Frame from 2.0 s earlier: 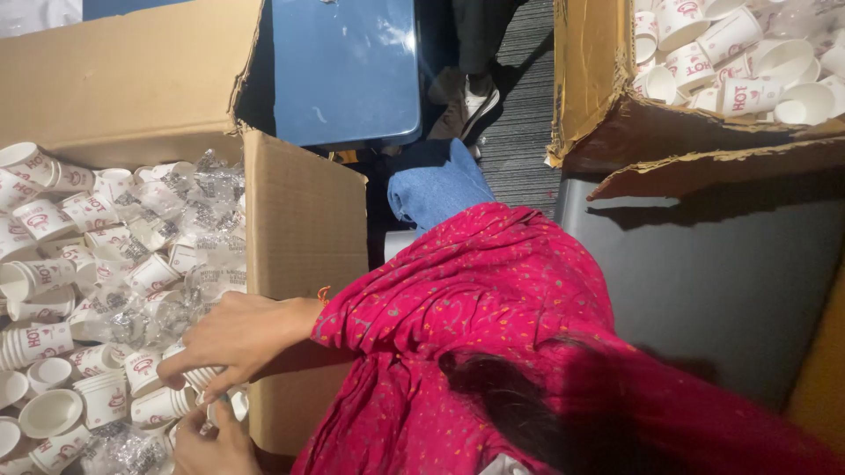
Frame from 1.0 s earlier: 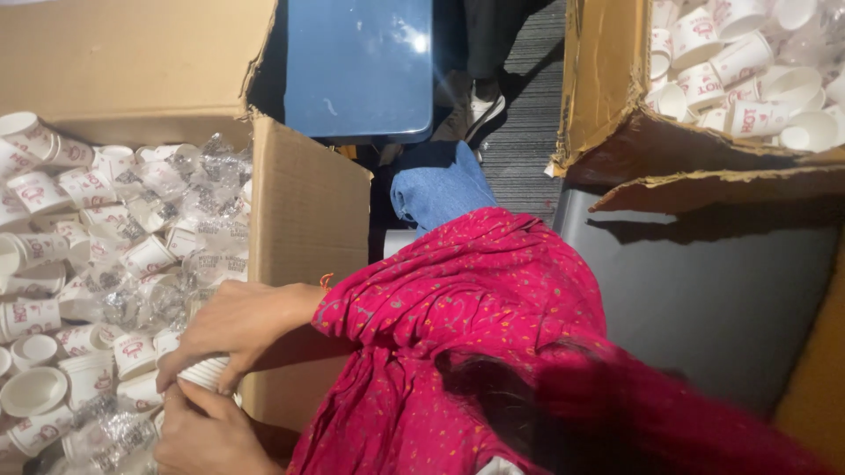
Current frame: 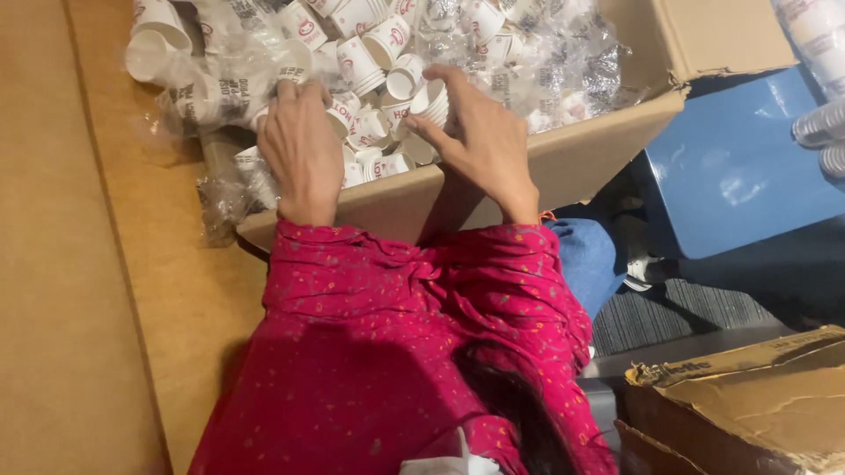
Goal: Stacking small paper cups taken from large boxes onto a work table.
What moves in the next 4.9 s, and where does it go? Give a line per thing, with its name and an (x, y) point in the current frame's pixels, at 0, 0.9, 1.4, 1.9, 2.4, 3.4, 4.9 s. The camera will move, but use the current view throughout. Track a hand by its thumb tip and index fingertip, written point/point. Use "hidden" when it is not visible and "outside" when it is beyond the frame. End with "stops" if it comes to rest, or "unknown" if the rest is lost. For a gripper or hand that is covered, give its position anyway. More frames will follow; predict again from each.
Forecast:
tall stack of white paper cups: (433, 103) (430, 125) (413, 117) (458, 75) (447, 78) (455, 43) (476, 43)
left hand: (311, 113)/(315, 92) (401, 126)/(375, 45) (373, 129)/(357, 65) (395, 120)/(407, 92) (415, 89)/(402, 30) (377, 112)/(375, 116) (400, 122)/(421, 107)
right hand: (404, 120)/(432, 69) (412, 158)/(414, 79) (400, 166)/(396, 88) (441, 97)/(463, 49) (428, 103)/(441, 59) (439, 59)/(458, 58) (450, 61)/(492, 33)

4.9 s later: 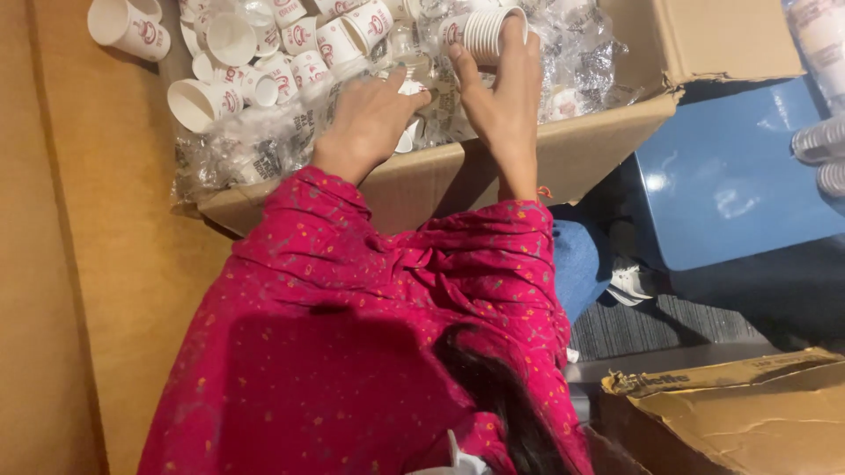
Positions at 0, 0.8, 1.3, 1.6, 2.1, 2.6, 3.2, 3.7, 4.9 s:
tall stack of white paper cups: (485, 32) (463, 46) (459, 34) (457, 33) (464, 41) (474, 36) (479, 33) (467, 42) (491, 36)
small white paper cup: (411, 92) (416, 66) (421, 57) (416, 58) (421, 59) hidden hidden hidden hidden
small white paper cup: hidden hidden hidden (415, 118) (415, 118) (396, 130) (403, 88) (427, 60) hidden
left hand: (402, 110)/(425, 96) (415, 88)/(407, 70) (414, 81)/(422, 5) (414, 85)/(418, 2) (391, 72)/(408, 19) (403, 140)/(399, 116) (408, 97)/(395, 75) (432, 94)/outside (404, 123)/(379, 95)
right hand: (457, 49)/(500, 22) (438, 67)/(478, 52) (437, 67)/(455, 34) (434, 70)/(455, 42) (436, 75)/(454, 25) (444, 47)/(470, 26) (454, 50)/(481, 35) (435, 74)/(459, 51) (464, 45)/(491, 34)

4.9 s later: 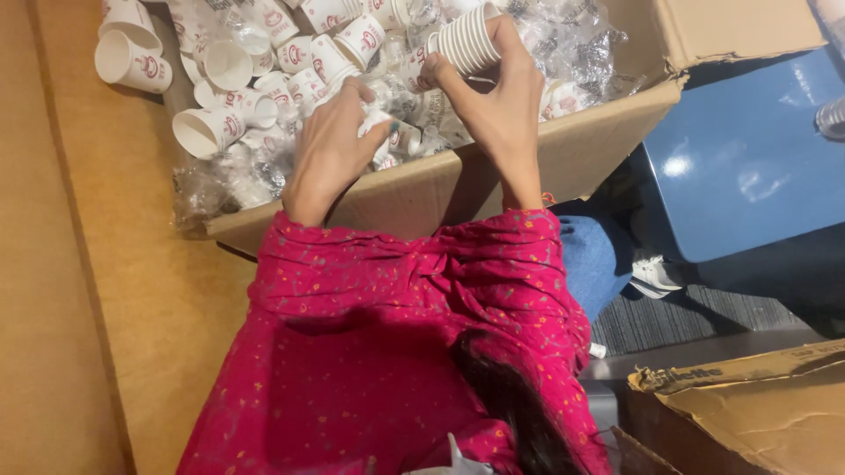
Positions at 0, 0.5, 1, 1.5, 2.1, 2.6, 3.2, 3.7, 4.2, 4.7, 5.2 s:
tall stack of white paper cups: (462, 44) (464, 45) (464, 48) (465, 46) (477, 51) (538, 28) (559, 45) (555, 69) (558, 64) (549, 64) (546, 63)
short stack of white paper cups: (374, 121) (341, 58) (323, 36) (331, 36) (384, 78) (433, 97) (452, 85) (418, 79) (416, 64) (428, 78) (436, 81)
left hand: (391, 137)/(364, 111) (315, 45)/(318, 28) (321, 48)/(279, 25) (336, 62)/(290, 15) (366, 56)/(352, 29) (440, 109)/(429, 71) (438, 111)/(443, 98) (398, 96)/(394, 71) (427, 73)/(408, 28) (422, 98)/(412, 54) (434, 101)/(411, 70)
right hand: (435, 56)/(462, 42) (437, 58)/(461, 45) (437, 56)/(472, 46) (437, 57)/(472, 46) (451, 63)/(483, 51) (500, 54)/(546, 28) (524, 73)/(570, 27) (516, 96)/(564, 52) (519, 93)/(564, 54) (512, 92)/(552, 57) (506, 88)/(550, 52)

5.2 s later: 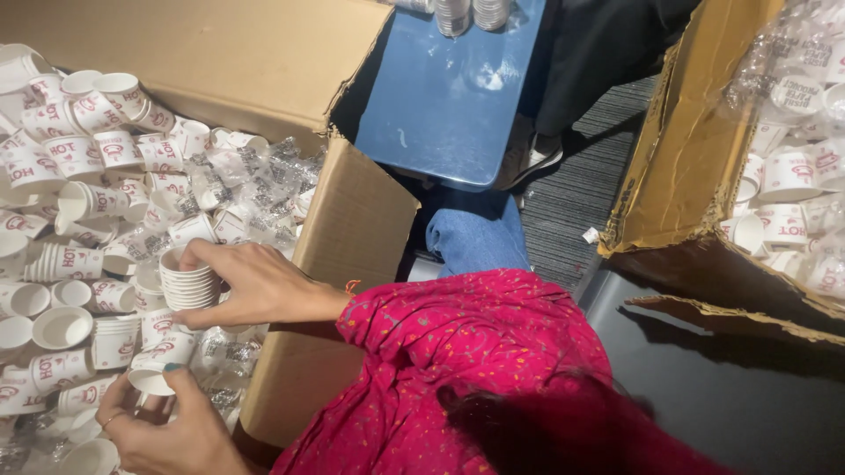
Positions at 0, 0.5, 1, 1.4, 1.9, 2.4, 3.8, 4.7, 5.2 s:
tall stack of white paper cups: (189, 280) (190, 283) (185, 285) (178, 285) (168, 312) (176, 349) (169, 324) (197, 329) (182, 313)
short stack of white paper cups: (161, 362) (148, 359) (142, 400) (160, 383) (191, 365) (197, 382) hidden hidden hidden
left hand: (175, 371)/(139, 380) (156, 383)/(113, 383) (170, 386)/(118, 389) (191, 372)/(133, 378) (216, 364)/(144, 349) (209, 372)/(133, 352) (200, 371)/(179, 356) (235, 361)/(215, 346) (200, 364)/(177, 351)
right hand: (183, 325)/(188, 268) (183, 326)/(187, 269) (178, 327)/(183, 271) (166, 333)/(174, 271) (171, 352)/(164, 298) (189, 388)/(175, 335) (177, 367)/(170, 314) (222, 356)/(192, 313) (193, 355)/(180, 301)

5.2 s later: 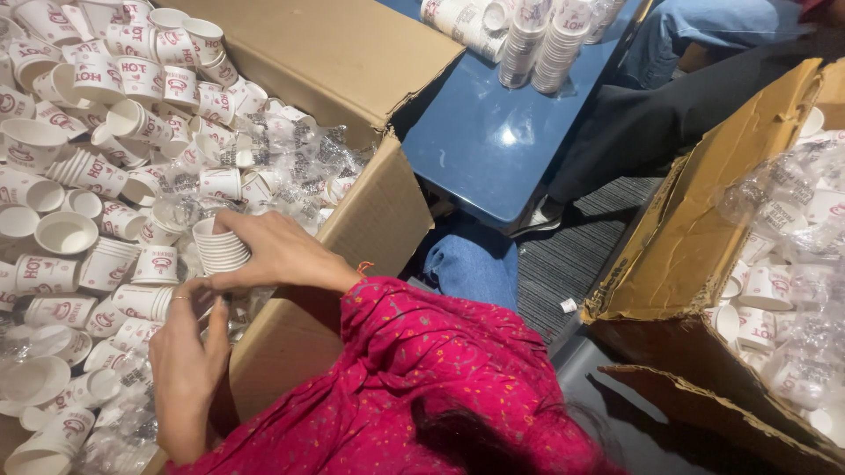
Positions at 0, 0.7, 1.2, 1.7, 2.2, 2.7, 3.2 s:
left hand: (220, 300)/(200, 282) (216, 309)/(177, 277) (232, 316)/(230, 309) (241, 309)/(241, 308) (242, 307)/(235, 348) (216, 307)/(172, 304) (228, 308)/(176, 282)
right hand: (219, 289)/(220, 236) (198, 284)/(215, 232) (203, 270)/(216, 217) (205, 274)/(217, 224) (204, 278)/(217, 227) (198, 277)/(215, 225) (196, 278)/(210, 225)

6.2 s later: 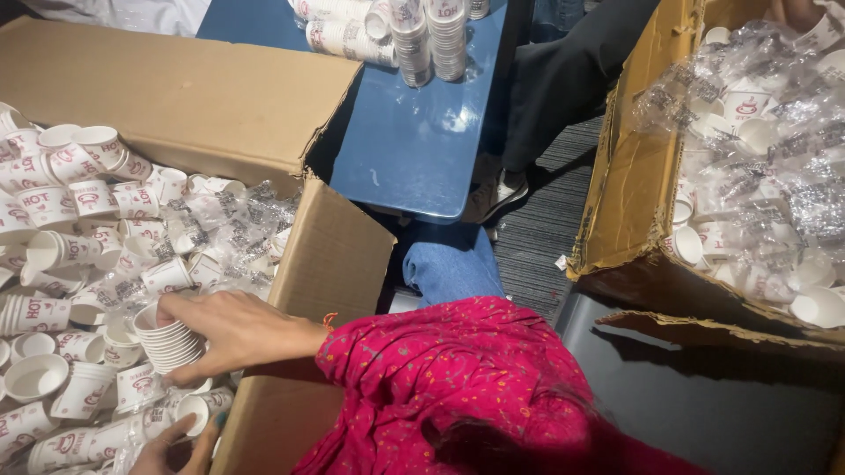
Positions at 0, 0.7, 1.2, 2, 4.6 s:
tall stack of white paper cups: (169, 338) (172, 365) (170, 365) (163, 344) (152, 362)
right hand: (175, 379)/(168, 320) (185, 405)/(166, 345) (185, 412)/(161, 345) (165, 388)/(173, 316) (145, 401)/(170, 331)

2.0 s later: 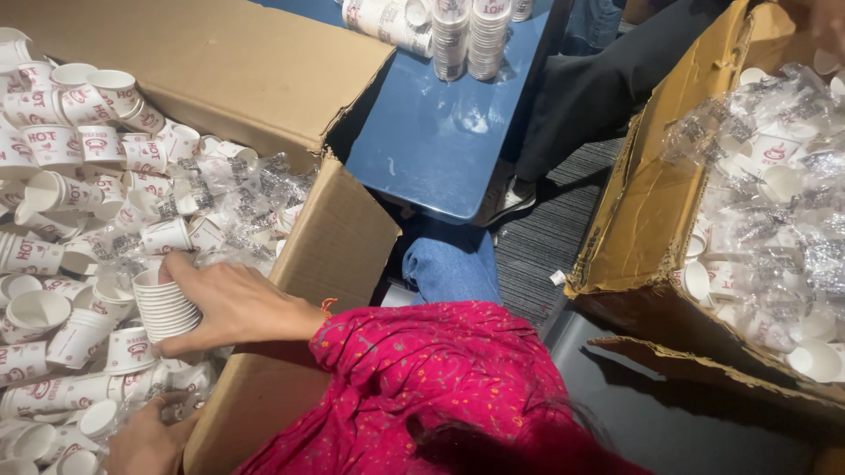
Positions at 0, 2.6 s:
tall stack of white paper cups: (166, 305) (153, 321)
left hand: (205, 413)/(180, 396) (184, 393)/(115, 376)
right hand: (164, 350)/(178, 278) (146, 361)/(175, 293)

